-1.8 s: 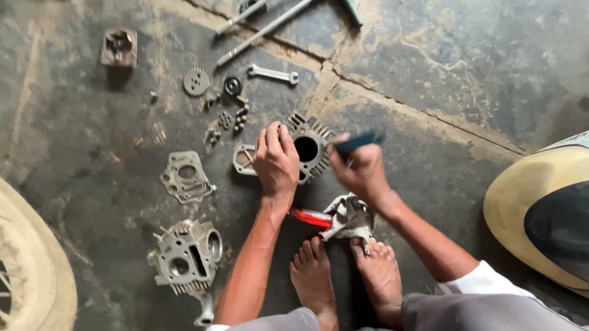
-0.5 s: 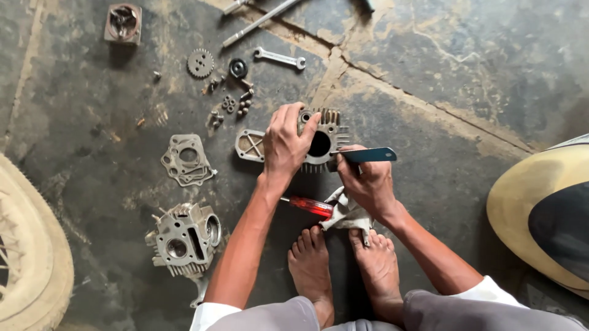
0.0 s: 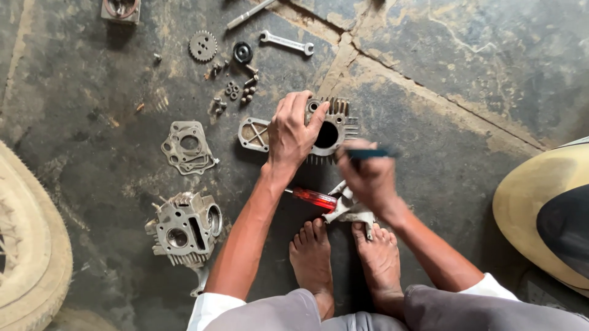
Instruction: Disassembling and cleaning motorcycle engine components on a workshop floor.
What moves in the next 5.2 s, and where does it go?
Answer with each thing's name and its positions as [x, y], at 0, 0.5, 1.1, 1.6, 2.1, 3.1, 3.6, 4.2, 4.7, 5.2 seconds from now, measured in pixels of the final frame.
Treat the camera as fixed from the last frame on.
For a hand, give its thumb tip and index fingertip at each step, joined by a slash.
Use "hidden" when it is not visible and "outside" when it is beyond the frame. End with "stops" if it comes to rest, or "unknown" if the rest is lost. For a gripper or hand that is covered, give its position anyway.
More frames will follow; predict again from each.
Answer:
blue hacksaw blade scraper: [366, 153] [365, 157] [373, 148] [373, 149] [357, 167] [371, 152] [372, 151] [368, 149] [367, 155] [359, 160]
left hand: [325, 106]/[309, 94] [326, 106]/[310, 93] [325, 106]/[310, 95] [336, 114]/[325, 96] [338, 123]/[333, 98] [338, 121]/[329, 96] [337, 120]/[330, 96] stops
right hand: [345, 151]/[341, 154] [342, 156]/[341, 153] [346, 149]/[344, 146] [347, 149]/[347, 147] [334, 169]/[335, 161] [345, 151]/[349, 149] [345, 154]/[347, 146] [347, 151]/[347, 146] [347, 156]/[350, 154] [342, 161]/[341, 156]

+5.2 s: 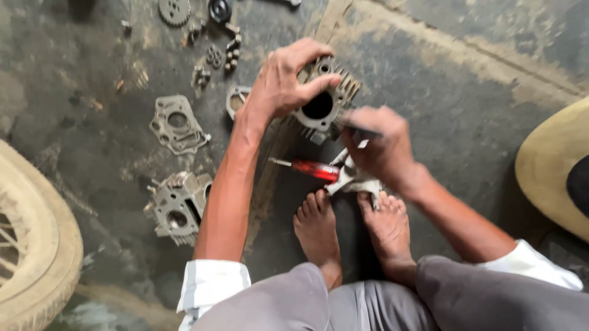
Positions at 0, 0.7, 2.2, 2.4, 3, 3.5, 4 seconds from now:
blue hacksaw blade scraper: [363, 130] [351, 141] [366, 119] [375, 111] [369, 114] [366, 116] [362, 123]
right hand: [343, 131]/[342, 126] [336, 139]/[335, 134] [342, 119]/[339, 124] [345, 113]/[346, 118] [342, 116]/[343, 112] [343, 117]/[342, 115] [340, 125]/[339, 120]

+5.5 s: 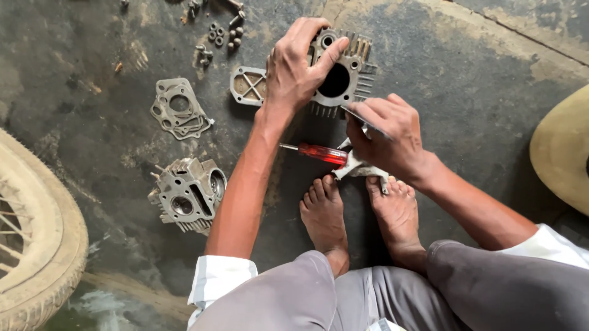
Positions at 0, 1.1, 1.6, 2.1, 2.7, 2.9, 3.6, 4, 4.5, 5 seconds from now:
finned metal engine cylinder block: [333, 74] [344, 68] stops
blue hacksaw blade scraper: [366, 121] [377, 119] [379, 117] [378, 113] [374, 115] [371, 123] [401, 106] [397, 110] [408, 104] [404, 110]
left hand: [343, 42]/[327, 25] [334, 37]/[314, 29] [333, 37]/[312, 31] stops
right hand: [353, 119]/[350, 110] [357, 110]/[360, 110] [357, 109]/[360, 104] [357, 107]/[360, 104] [356, 108]/[359, 105] [352, 116]/[355, 114] [369, 100]/[369, 99] [368, 103]/[371, 99] [378, 92]/[383, 92] [373, 99]/[375, 95]

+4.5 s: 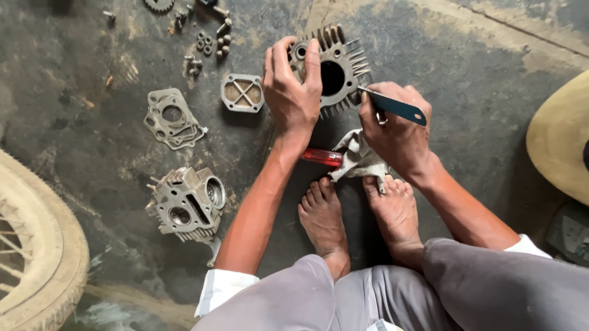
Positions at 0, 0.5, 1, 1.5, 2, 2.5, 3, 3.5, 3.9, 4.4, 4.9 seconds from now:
blue hacksaw blade scraper: [395, 106] [391, 112] [395, 110] [398, 108] [388, 111] [395, 108] [394, 106] [396, 94] [395, 99] [400, 100] [365, 53]
right hand: [365, 96]/[368, 95] [360, 103]/[361, 99] [362, 100]/[366, 96] [366, 96]/[369, 93] [360, 101]/[364, 99] [363, 97]/[367, 95] [364, 94]/[368, 93] [362, 87]/[369, 88] [363, 93]/[368, 90] [366, 99]/[369, 93] [365, 83]/[374, 76]

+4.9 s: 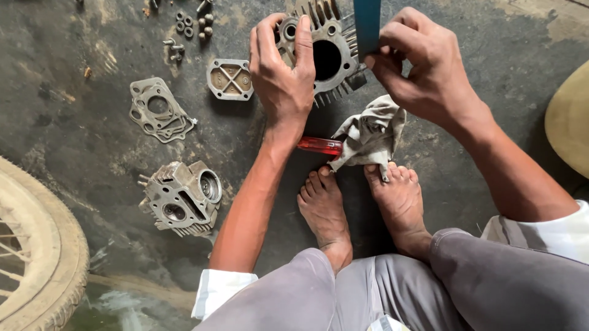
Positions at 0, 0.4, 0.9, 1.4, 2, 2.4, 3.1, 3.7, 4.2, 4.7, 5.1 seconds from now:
blue hacksaw blade scraper: [367, 24] [356, 23] [358, 25] [368, 23] [367, 22] [383, 22] [372, 20] [357, 25] [366, 16] [374, 14] [384, 22]
left hand: [302, 22]/[284, 20] [304, 22]/[287, 19] [305, 22]/[286, 17] [304, 22]/[285, 17] [303, 20]/[283, 18] [304, 21]/[284, 17] [305, 20]/[284, 18] [303, 22]/[283, 18] [303, 21]/[283, 15] [305, 18]/[285, 11] [317, 22]/[302, 12]
right hand: [367, 59]/[378, 51] [366, 59]/[373, 54] [362, 53]/[376, 52] [371, 60]/[378, 58] [366, 48]/[373, 49] [375, 53]/[382, 48] [365, 51]/[370, 50] [354, 47]/[362, 44] [362, 39]/[367, 33] [357, 42]/[369, 41] [364, 60]/[365, 49]

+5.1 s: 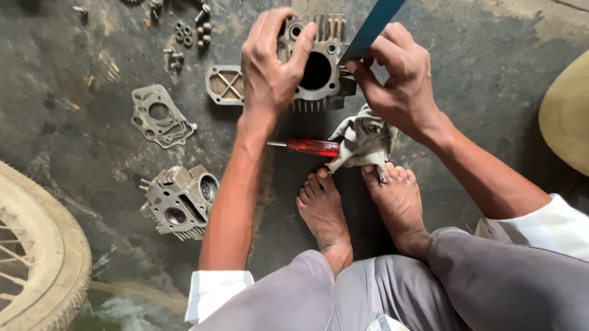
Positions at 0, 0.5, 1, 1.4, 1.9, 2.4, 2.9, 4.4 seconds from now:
blue hacksaw blade scraper: [372, 27] [368, 28] [359, 30] [360, 33] [359, 35] [364, 35] [362, 38] [367, 41]
left hand: [308, 28]/[294, 19] [316, 31]/[302, 14] [323, 38]/[309, 12] [326, 38]/[309, 16] [324, 43]/[315, 16] [326, 45]/[315, 17] [327, 47]/[317, 17] [327, 42]/[309, 20]
right hand: [354, 63]/[354, 53] [359, 44]/[374, 45] [354, 50]/[362, 42] [356, 52]/[362, 43] [355, 61]/[365, 51] [360, 57]/[362, 48] [357, 62]/[363, 50] [358, 65]/[360, 57]

